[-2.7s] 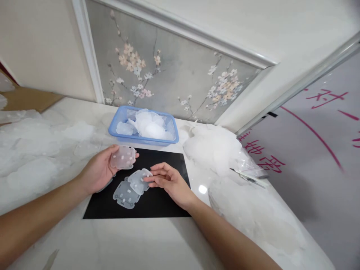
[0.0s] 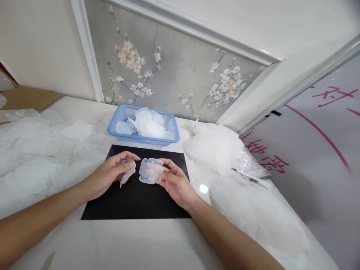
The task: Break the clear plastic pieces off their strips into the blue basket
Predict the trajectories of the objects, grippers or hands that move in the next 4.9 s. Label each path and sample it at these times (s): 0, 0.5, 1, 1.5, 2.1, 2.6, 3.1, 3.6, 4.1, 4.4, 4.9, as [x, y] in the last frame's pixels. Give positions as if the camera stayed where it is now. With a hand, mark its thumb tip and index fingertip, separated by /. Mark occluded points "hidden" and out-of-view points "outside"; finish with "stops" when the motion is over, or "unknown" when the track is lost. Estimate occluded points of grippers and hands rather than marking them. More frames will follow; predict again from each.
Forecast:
clear plastic piece: [151, 171] [153, 170] [158, 175] [160, 173] [158, 172] [163, 173] [148, 124] hidden hidden hidden hidden
clear plastic piece: [128, 173] [123, 176] [123, 175] [126, 174] [130, 173] [136, 168] [98, 182] hidden hidden hidden hidden
clear plastic piece: hidden hidden hidden hidden hidden hidden hidden hidden [133, 177] [166, 179] [165, 177]
left hand: [138, 161]/[139, 162] [135, 158]/[134, 164] [135, 157]/[135, 164] [135, 158]/[135, 163] [134, 159]/[137, 156] [123, 145]/[138, 146] [107, 142]/[111, 130] [89, 146]/[84, 137] [99, 165]/[105, 160] [113, 208]/[115, 181] [143, 174]/[153, 159]
right hand: [159, 174]/[159, 162] [158, 174]/[160, 165] [164, 173]/[162, 165] [173, 168]/[160, 157] [170, 160]/[161, 155] [167, 159]/[163, 164] [142, 120]/[146, 116] [36, 221]/[47, 186] [126, 178]/[120, 174] [157, 168]/[155, 154] [164, 178]/[163, 170]

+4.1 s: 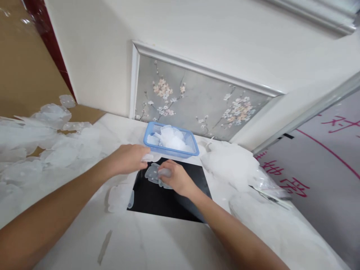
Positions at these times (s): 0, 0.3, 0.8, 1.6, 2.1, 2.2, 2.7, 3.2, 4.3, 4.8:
clear plastic piece: [165, 177] [194, 181] [191, 181] [195, 173] [195, 173] [195, 172] [200, 174] [197, 179] [203, 176] [212, 188]
clear plastic piece: hidden [176, 177] [179, 176] [175, 168] [176, 165] [176, 166] [176, 167] [179, 162] [196, 177] [198, 185]
left hand: [142, 163]/[144, 161] [150, 201]/[150, 179] [173, 176]/[180, 165] [176, 162]/[172, 160] [173, 162]/[174, 158] [173, 163]/[175, 159] [173, 163]/[175, 163] [174, 158]/[174, 160] [179, 157]/[192, 164] [177, 167]/[178, 162]
right hand: [159, 177]/[155, 173] [188, 171]/[183, 161] [190, 182]/[189, 175] [208, 182]/[196, 166] [200, 177]/[196, 161] [197, 180]/[192, 165] [199, 172]/[198, 175] [214, 161]/[198, 164] [205, 170]/[196, 172] [203, 177]/[202, 185]

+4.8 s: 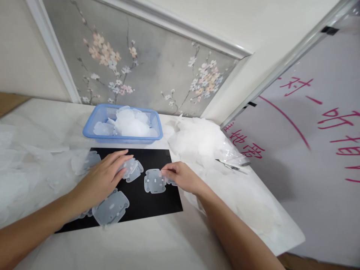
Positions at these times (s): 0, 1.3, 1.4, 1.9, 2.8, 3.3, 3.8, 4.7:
clear plastic piece: [155, 181] [159, 158] [160, 178] [171, 181] [172, 188] [172, 192] hidden hidden
clear plastic piece: [130, 169] [122, 173] [123, 173] [132, 177] [140, 171] [151, 173] hidden hidden
clear plastic piece: hidden hidden hidden [118, 180] [111, 187] [121, 168] [131, 171] [135, 184]
left hand: [127, 167]/[134, 158] [128, 175]/[127, 174] [129, 173]/[125, 172] [133, 172]/[131, 160] [122, 167]/[135, 158] [122, 158]/[122, 159] [125, 173]/[135, 160] [139, 177]/[144, 175]
right hand: [162, 171]/[162, 179] [163, 163]/[167, 166] [165, 162]/[166, 169] [170, 161]/[175, 170] [153, 172]/[153, 174] [159, 160]/[155, 164] [210, 183]/[210, 184] [145, 173]/[148, 164]

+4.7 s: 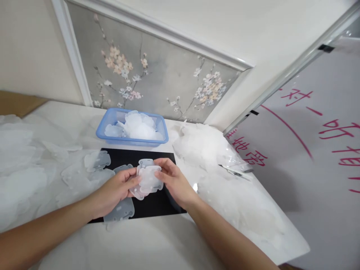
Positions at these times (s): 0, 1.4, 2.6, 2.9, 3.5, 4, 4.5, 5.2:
clear plastic piece: [119, 209] [119, 209] [119, 209] [119, 209] [119, 209] [119, 209] [126, 196] [137, 178]
clear plastic piece: [144, 181] [144, 183] [154, 169] [152, 171] [165, 169] [159, 183] [170, 179] [171, 180]
clear plastic piece: [123, 172] [123, 172] [127, 175] [125, 175] [138, 168] [140, 174] [153, 170] hidden
left hand: [148, 175]/[152, 175] [144, 182]/[150, 168] [132, 168]/[136, 160] [123, 174]/[131, 163] [135, 159]/[139, 161] [138, 164]/[143, 163] unknown
right hand: [154, 172]/[156, 164] [169, 157]/[155, 156] [158, 168]/[164, 173] [160, 168]/[161, 169] [166, 164]/[175, 170] [148, 187]/[145, 174] [159, 166]/[160, 169] [167, 160]/[171, 171]

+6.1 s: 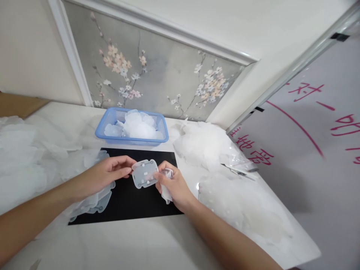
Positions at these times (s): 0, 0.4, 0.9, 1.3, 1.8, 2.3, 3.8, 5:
clear plastic piece: [145, 173] [143, 177] [140, 178] [142, 177] [129, 170] hidden hidden hidden
clear plastic piece: [167, 187] [167, 190] [160, 199] [160, 199] [146, 188] hidden hidden hidden
bunch of clear plastic pieces: [93, 201] [93, 201] [93, 201] [93, 201] [90, 200] [74, 209] [120, 185] [120, 193]
left hand: [137, 168]/[140, 169] [140, 170]/[136, 178] [138, 164]/[130, 176] [140, 165]/[131, 178] [96, 194]/[119, 176] [86, 208]/[99, 191] [123, 182]/[125, 164] [125, 183]/[129, 161]
right hand: [153, 173]/[160, 176] [154, 173]/[160, 177] [149, 178]/[157, 181] [151, 176]/[157, 180] [139, 170]/[145, 170] [119, 121]/[126, 111] [156, 184]/[154, 163] [154, 172]/[157, 162]

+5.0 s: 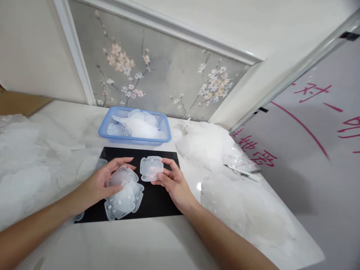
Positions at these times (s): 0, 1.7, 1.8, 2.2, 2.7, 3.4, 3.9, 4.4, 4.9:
bunch of clear plastic pieces: [124, 193] [125, 181] [124, 181] [124, 181] [125, 179] [120, 175] [122, 178] [124, 181] [128, 185]
clear plastic piece: [152, 169] [153, 180] [151, 182] [152, 180] [152, 179] [172, 194] [174, 193] [174, 192] [171, 196]
clear plastic piece: hidden hidden hidden hidden hidden [151, 173] [151, 173] [152, 172] [168, 185]
left hand: [128, 182]/[131, 160] [128, 173]/[130, 167] unknown
right hand: [157, 172]/[160, 161] [156, 173]/[157, 180] [156, 172]/[154, 179] [158, 171]/[155, 177] [158, 174]/[158, 177] [159, 169]/[159, 174] [161, 168]/[157, 174] [161, 168]/[158, 173] [154, 173]/[167, 180]

